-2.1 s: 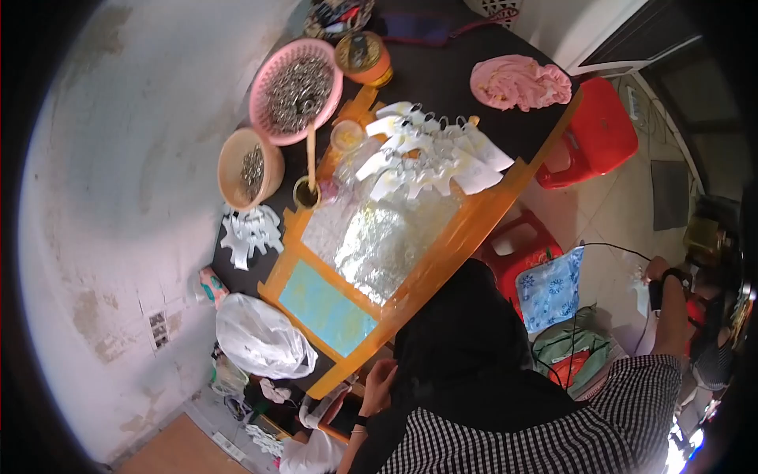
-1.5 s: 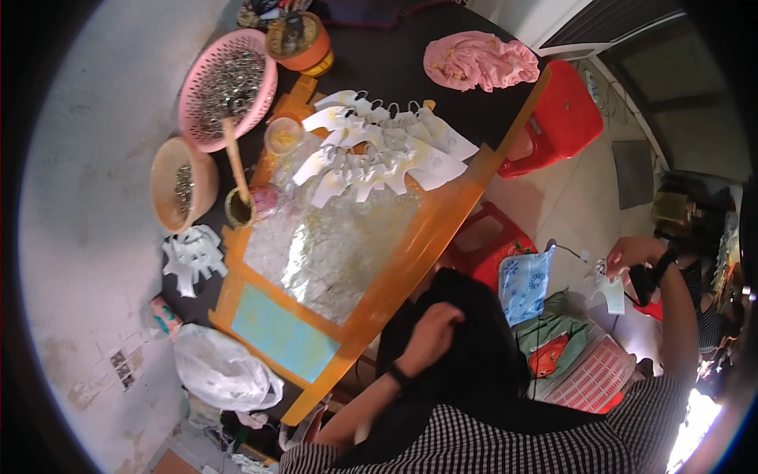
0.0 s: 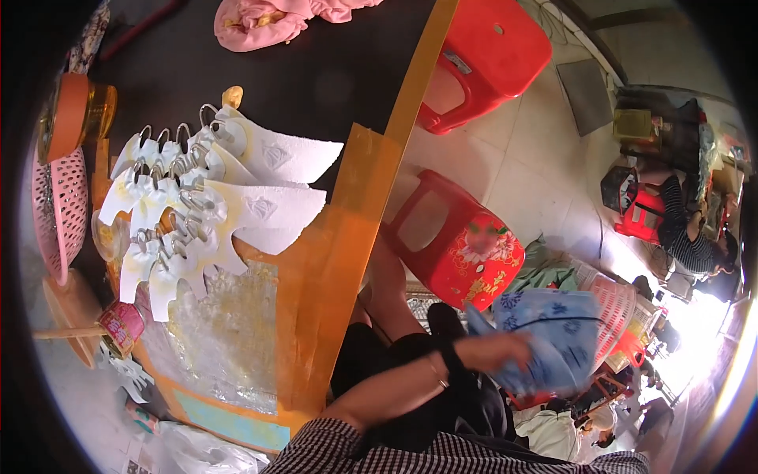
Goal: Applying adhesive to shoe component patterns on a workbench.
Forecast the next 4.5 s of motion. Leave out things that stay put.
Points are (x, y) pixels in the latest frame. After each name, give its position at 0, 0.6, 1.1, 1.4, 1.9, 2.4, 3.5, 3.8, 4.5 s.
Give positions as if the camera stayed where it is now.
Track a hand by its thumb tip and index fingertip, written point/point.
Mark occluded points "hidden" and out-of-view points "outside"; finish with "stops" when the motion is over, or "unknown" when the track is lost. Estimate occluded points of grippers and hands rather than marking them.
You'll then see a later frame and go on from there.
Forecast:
blue snowflake-patterned cushion: (542, 338) (564, 396) hidden outside outside outside (395, 466) (448, 460) (541, 428)
white shoe piece with metal rings: hidden hidden (428, 176) (528, 305) outside (227, 456) (256, 316) (252, 310) (210, 291)
left hand: (510, 371)/(519, 376) (537, 385)/(530, 403) (517, 472)/outside (333, 459)/(357, 468) outside outside/(388, 471) (443, 438)/(424, 431) (491, 423)/(470, 420) (571, 336)/(551, 338)
right hand: (649, 350)/(652, 348) (670, 292)/(672, 290) (647, 304)/(655, 274) (663, 328)/(647, 300) outside outside (242, 292)/(237, 287) (233, 293)/(233, 289) (190, 280)/(195, 268)

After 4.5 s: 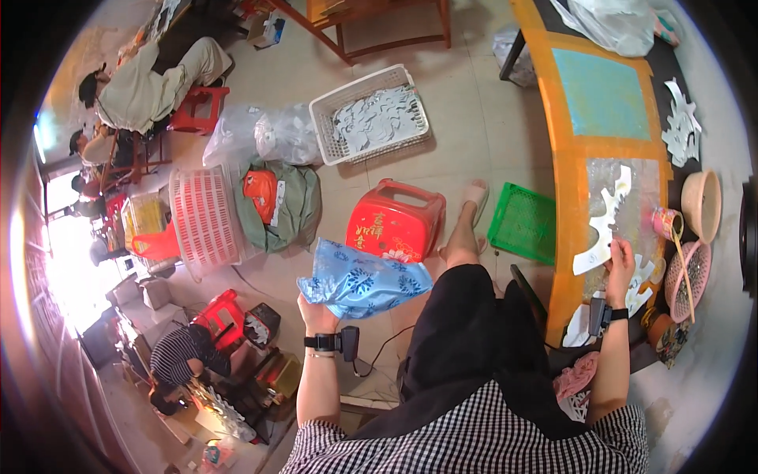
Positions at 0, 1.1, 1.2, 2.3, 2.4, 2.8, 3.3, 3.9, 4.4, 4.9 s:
blue snowflake-patterned cushion: (362, 280) (397, 216) (397, 216) hidden hidden hidden hidden hidden hidden hidden
white shoe piece with metal rings: (604, 223) (594, 222) (608, 231) (623, 302) (624, 296) (631, 310) (652, 288) (664, 252) stops
left hand: (306, 279)/(326, 266) (379, 303)/(375, 307) (387, 305)/(386, 307) (625, 282)/(621, 272) (629, 272)/(627, 262) (645, 292)/(646, 288) (688, 253)/(691, 244) (674, 284)/(677, 233) (667, 270)/(671, 238) (676, 271)/(664, 237)
right hand: (615, 243)/(611, 241) (618, 251)/(615, 248) (618, 253)/(617, 249) (647, 301)/(637, 292) (644, 293)/(628, 289) (645, 306)/(637, 304) (647, 311)/(643, 304) (648, 294)/(651, 296) (640, 316)/(647, 292) (658, 292)/(650, 294)

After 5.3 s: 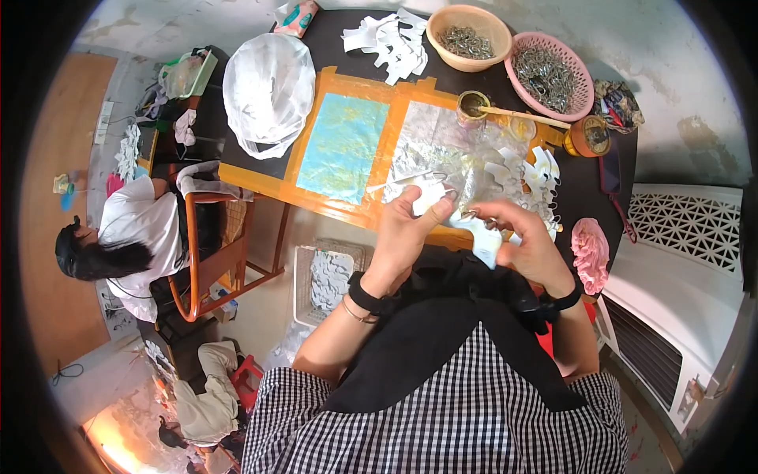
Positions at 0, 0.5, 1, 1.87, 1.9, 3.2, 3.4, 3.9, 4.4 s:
white shoe piece with metal rings: (448, 210) (453, 210) (452, 214) (453, 222) (453, 221) (458, 205) (464, 215) (511, 206) (519, 220)
left hand: (452, 203)/(450, 190) (471, 252)/(453, 237) (463, 238)/(453, 233) (448, 193)/(451, 191) (449, 193)/(450, 189) (460, 188)/(443, 169) (464, 201)/(448, 182) (498, 184)/(498, 182) (513, 203)/(508, 193)
right hand: (485, 239)/(481, 215) (464, 226)/(463, 203) (466, 207)/(468, 203) (472, 218)/(464, 221) (471, 218)/(464, 221) (486, 211)/(483, 217) (482, 224)/(483, 229) (518, 221)/(519, 220) (525, 229)/(534, 214)

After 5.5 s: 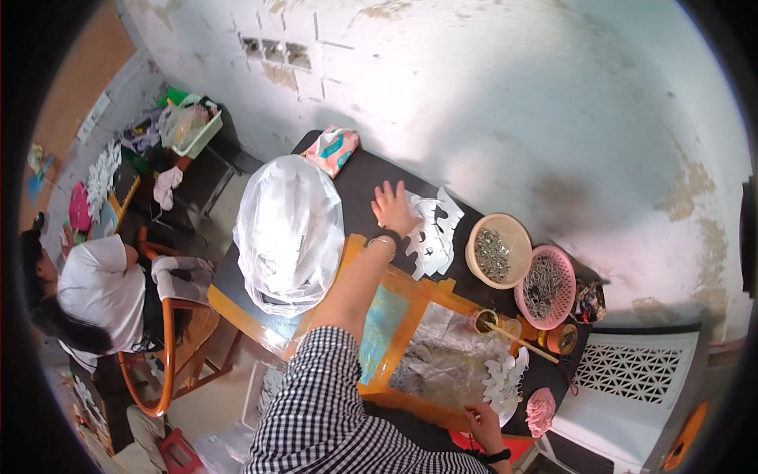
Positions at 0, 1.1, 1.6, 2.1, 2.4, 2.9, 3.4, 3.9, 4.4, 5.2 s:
white notched shoe piece: hidden (399, 262) (399, 262) (399, 262) (390, 256) (404, 370) (431, 378) (428, 385) stops
left hand: (418, 222)/(400, 185) (408, 362)/(409, 346) unknown
right hand: (465, 414)/(467, 409) outside unknown

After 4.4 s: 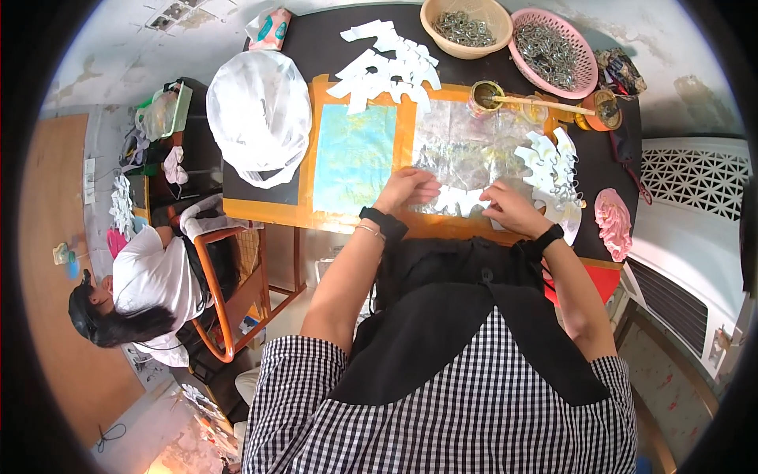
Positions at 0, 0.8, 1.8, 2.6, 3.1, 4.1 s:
white notched shoe piece: (377, 64) (384, 68) (459, 170) (460, 152) (446, 151) (466, 150)
left hand: (430, 173)/(433, 178) (365, 76)/(352, 68) (442, 184)/(440, 174) (431, 147)/(428, 137) (416, 114)/(417, 96) (371, 107)/(370, 100)
right hand: (485, 212)/(484, 202) (484, 230)/(482, 213) (466, 175)/(462, 182) (486, 162)/(491, 154) (488, 166)/(484, 167) (483, 177)/(483, 177)

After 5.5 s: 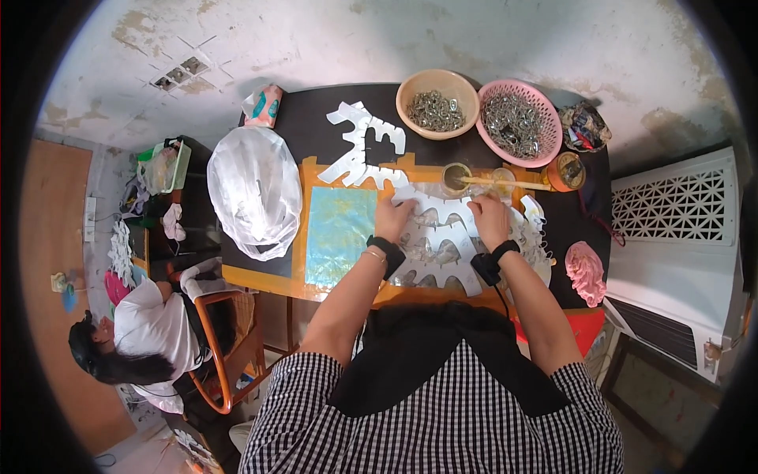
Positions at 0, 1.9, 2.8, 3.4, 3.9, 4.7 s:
white notched shoe piece: (443, 236) (441, 252) stops
white notched shoe piece: (358, 135) (358, 135) (358, 135) (358, 135) (295, 154) (306, 292)
left hand: (412, 203)/(407, 199) (398, 250)/(393, 244) (399, 214)/(393, 209) (397, 194)/(378, 192) (334, 155)/(330, 154) (315, 274)/(317, 273)
right hand: (471, 204)/(478, 206) (479, 252)/(483, 242) (474, 219)/(479, 208) (480, 219)/(480, 218) (481, 228)/(482, 224) (377, 284)/(377, 276)

